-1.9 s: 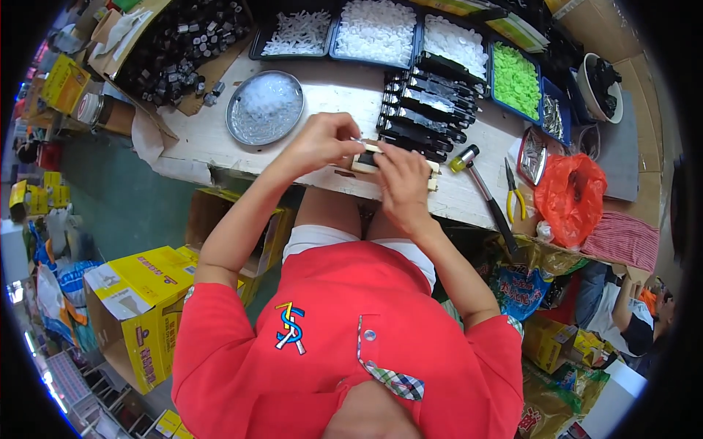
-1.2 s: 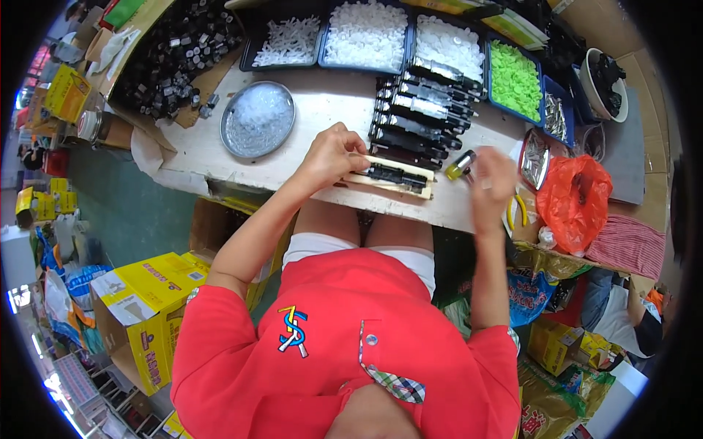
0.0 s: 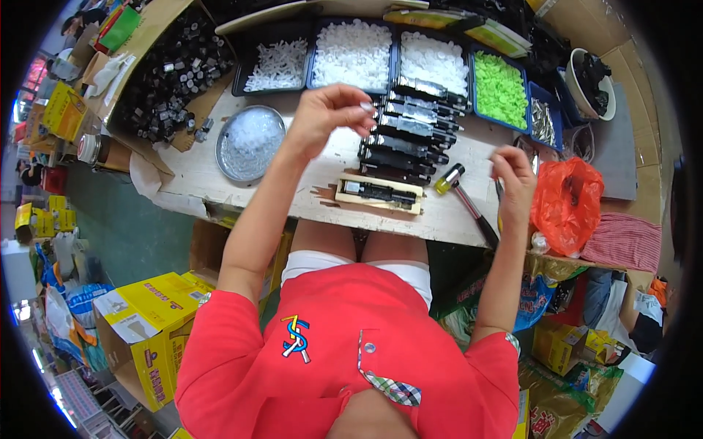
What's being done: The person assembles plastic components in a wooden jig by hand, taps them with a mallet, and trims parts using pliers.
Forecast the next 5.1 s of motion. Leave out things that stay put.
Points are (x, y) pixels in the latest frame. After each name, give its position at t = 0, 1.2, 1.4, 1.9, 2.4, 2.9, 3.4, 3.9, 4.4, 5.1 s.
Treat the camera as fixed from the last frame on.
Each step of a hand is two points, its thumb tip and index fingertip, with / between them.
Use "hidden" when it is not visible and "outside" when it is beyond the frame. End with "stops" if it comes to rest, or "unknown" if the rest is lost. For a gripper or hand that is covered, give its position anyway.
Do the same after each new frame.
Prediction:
small white plastic gear: (367, 108) (373, 176) hidden hidden hidden hidden hidden hidden hidden hidden
small white plastic gear: hidden hidden hidden hidden hidden (431, 44) (387, 168) (370, 194) (374, 195) (377, 189)
left hand: (364, 111)/(367, 100) (370, 183)/(375, 171) (360, 180)/(363, 170) (362, 185)/(363, 175) (418, 69)/(422, 64) (428, 49)/(426, 49) (384, 173)/(388, 169) (366, 201)/(367, 190) (369, 199)/(370, 192) (367, 190)/(372, 184)
right hand: (495, 157)/(496, 155) (383, 182)/(382, 176) (385, 187)/(385, 182) (382, 189)/(380, 184) (471, 173)/(473, 167) (468, 171)/(469, 165) (394, 176)/(393, 171) (382, 176)/(377, 175) (382, 175)/(379, 176) (387, 194)/(387, 183)

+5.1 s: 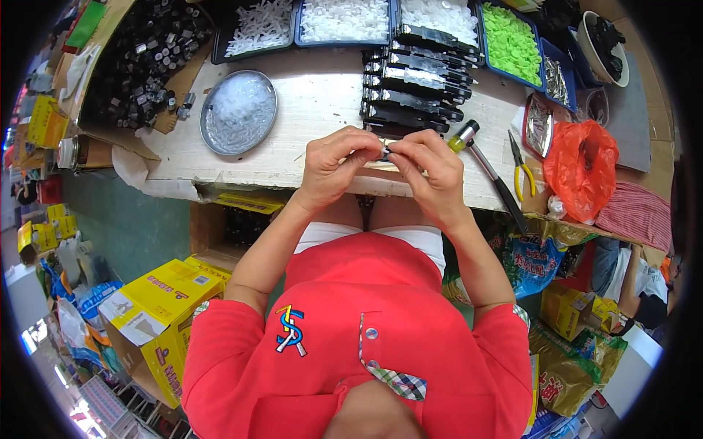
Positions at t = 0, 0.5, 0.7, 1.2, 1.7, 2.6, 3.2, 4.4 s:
small green plastic gear: hidden hidden hidden hidden hidden (403, 147) (391, 144) (394, 159)
small metal pin: hidden hidden hidden hidden hidden (422, 142) (395, 147) (398, 158)
left hand: (373, 153)/(380, 146) (374, 162)/(379, 144) (374, 161)/(379, 148) (474, 87)/(478, 74) (504, 57)/(505, 49) (392, 152)/(399, 143) (387, 146)/(392, 135) (387, 162)/(394, 151)
right hand: (397, 157)/(397, 144) (392, 163)/(390, 156) (411, 156)/(408, 149) (527, 134)/(527, 128) (530, 129)/(529, 125) (433, 141)/(428, 139) (408, 150)/(402, 148) (405, 154)/(400, 149)

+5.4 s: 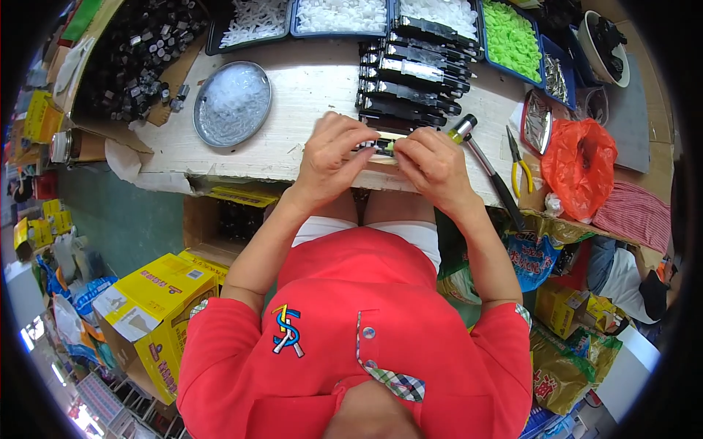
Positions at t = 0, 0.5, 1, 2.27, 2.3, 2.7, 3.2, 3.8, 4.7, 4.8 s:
small green plastic gear: (390, 145) (382, 144) hidden (369, 146) (369, 146) (369, 146) (369, 146) (369, 146) hidden hidden
white plastic rod: hidden hidden hidden hidden hidden hidden hidden (243, 80) (380, 139) (386, 141)
small metal spring: hidden hidden hidden hidden hidden hidden hidden (556, 137) (392, 144) (396, 146)
left hand: (368, 150)/(374, 135) (373, 152)/(372, 148) (374, 152)/(372, 148) (306, 36)/(300, 29) (293, 22)/(285, 17) (272, 10)/(266, 1) (243, 81)/(240, 75) (248, 82)/(248, 74) (364, 145)/(368, 138) (370, 149)/(375, 136)
right hand: (400, 156)/(402, 150) (395, 153)/(399, 151) (400, 153)/(400, 146) (571, 142)/(568, 138) (572, 142)/(569, 138) (573, 142)/(570, 139) (568, 151)/(567, 150) (553, 144)/(556, 133) (400, 150)/(396, 137) (406, 153)/(402, 139)

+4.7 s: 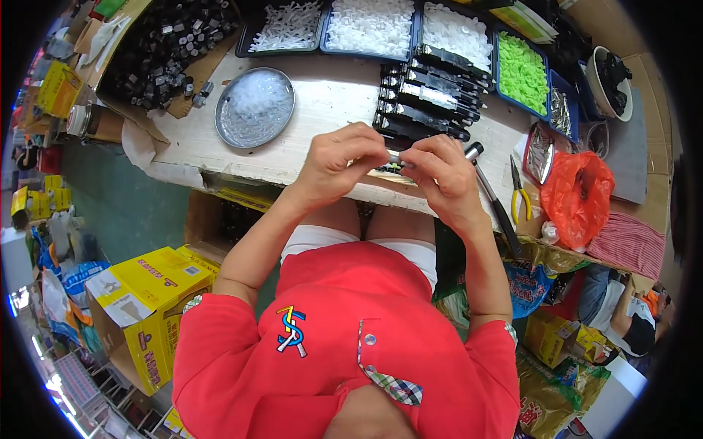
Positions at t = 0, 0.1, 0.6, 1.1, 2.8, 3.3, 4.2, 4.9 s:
black plastic housing cover: hidden hidden hidden hidden hidden hidden outside (375, 159)
white plastic rod: (393, 157) (398, 159) (417, 168) (409, 167) (407, 177) (407, 177) hidden hidden
small metal spring: (404, 162) (407, 164) (429, 172) (420, 170) hidden hidden hidden hidden
left hand: (378, 161)/(383, 154) (383, 165)/(389, 154) (391, 172)/(393, 156) (390, 172)/(392, 157) (377, 182)/(381, 177) unknown
right hand: (411, 169)/(409, 156) (416, 172)/(414, 159) (437, 180)/(435, 167) (428, 179)/(423, 165) (537, 11)/(543, 2) (534, 9)/outside outside (385, 171)/(383, 154)

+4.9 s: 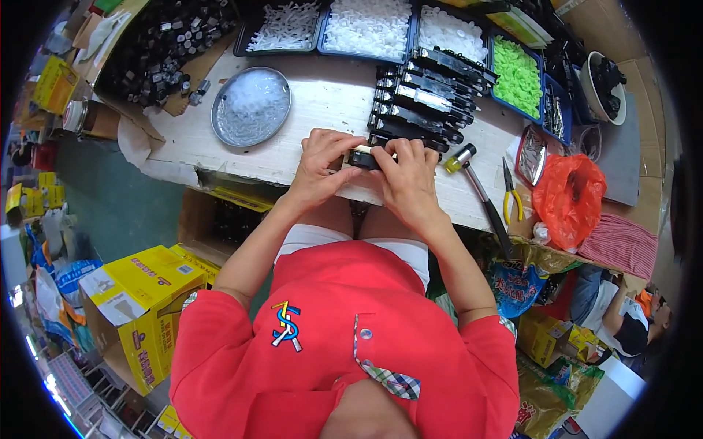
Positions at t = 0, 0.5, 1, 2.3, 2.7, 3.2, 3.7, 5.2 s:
yellow-faced mallet with black grip: (483, 195) (483, 195) (480, 190) (412, 181) (431, 156) (399, 163) (484, 197) (484, 197)
yellow-handled pliers: (511, 191) (511, 191) (511, 191) (511, 191) (511, 191) (511, 191) (511, 187) (410, 199)
black plastic housing body: (367, 162) (367, 162) (367, 162) (367, 162) (367, 162) (384, 165) (401, 169) (377, 213)
black plastic housing cover: (370, 159) (368, 159) (395, 164) (384, 163) (393, 164) (377, 157) (402, 165) (381, 211)
left hand: (360, 173)/(363, 142) (359, 172)/(365, 148) (353, 166)/(389, 165) (359, 159)/(381, 132) (361, 168)/(372, 152) (385, 203)/(396, 189) (382, 169)/(401, 156) (389, 223)/(392, 201)
right hand: (380, 171)/(378, 155) (379, 170)/(374, 150) (478, 189)/(481, 176) (424, 191)/(415, 164) (425, 155)/(423, 147) (396, 161)/(395, 150) (491, 189)/(495, 183) (430, 221)/(418, 237)

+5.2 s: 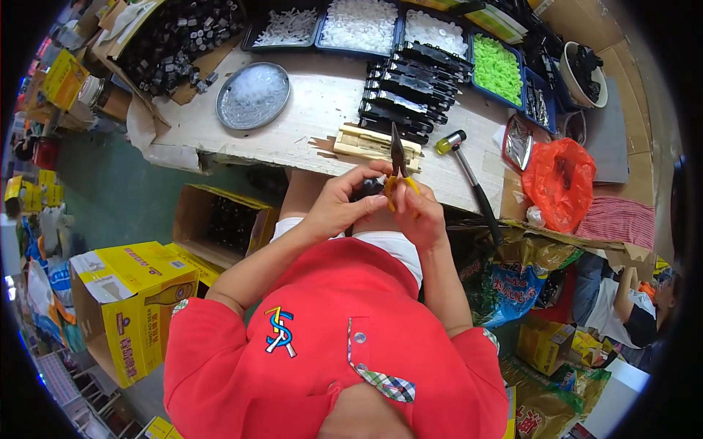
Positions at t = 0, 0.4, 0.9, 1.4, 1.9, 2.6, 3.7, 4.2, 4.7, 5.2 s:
yellow-handled pliers: (399, 172) (382, 200) (376, 200) (368, 211) (358, 206) (385, 207) (401, 169) (389, 184) (366, 191) (403, 188)
black plastic housing body: (368, 189) (340, 185) (339, 184) (313, 217) (314, 197) (245, 216) hidden hidden hidden hidden
black plastic housing cover: (371, 187) (343, 182) (342, 181) (316, 215) (318, 194) (247, 214) hidden hidden hidden hidden
assembled black plastic housing: hidden hidden hidden hidden (432, 59) (432, 59) (352, 143) (353, 159) hidden hidden
left hand: (380, 196)/(382, 177) (349, 186)/(353, 173) (347, 186)/(344, 170) (337, 187)/(343, 194) (323, 193)/(327, 194) (261, 219)/(257, 203) (363, 146)/(365, 136) (360, 163)/(358, 152) (270, 228)/(270, 221) (443, 71)/(450, 55)
right hand: (418, 190)/(409, 210) (379, 214)/(379, 209) (374, 212)/(378, 203) (368, 223)/(378, 221) (359, 224)/(365, 215) (382, 221)/(383, 216) (393, 184)/(398, 175) (384, 197)/(391, 193) (365, 210)/(373, 203) (393, 206)/(402, 199)

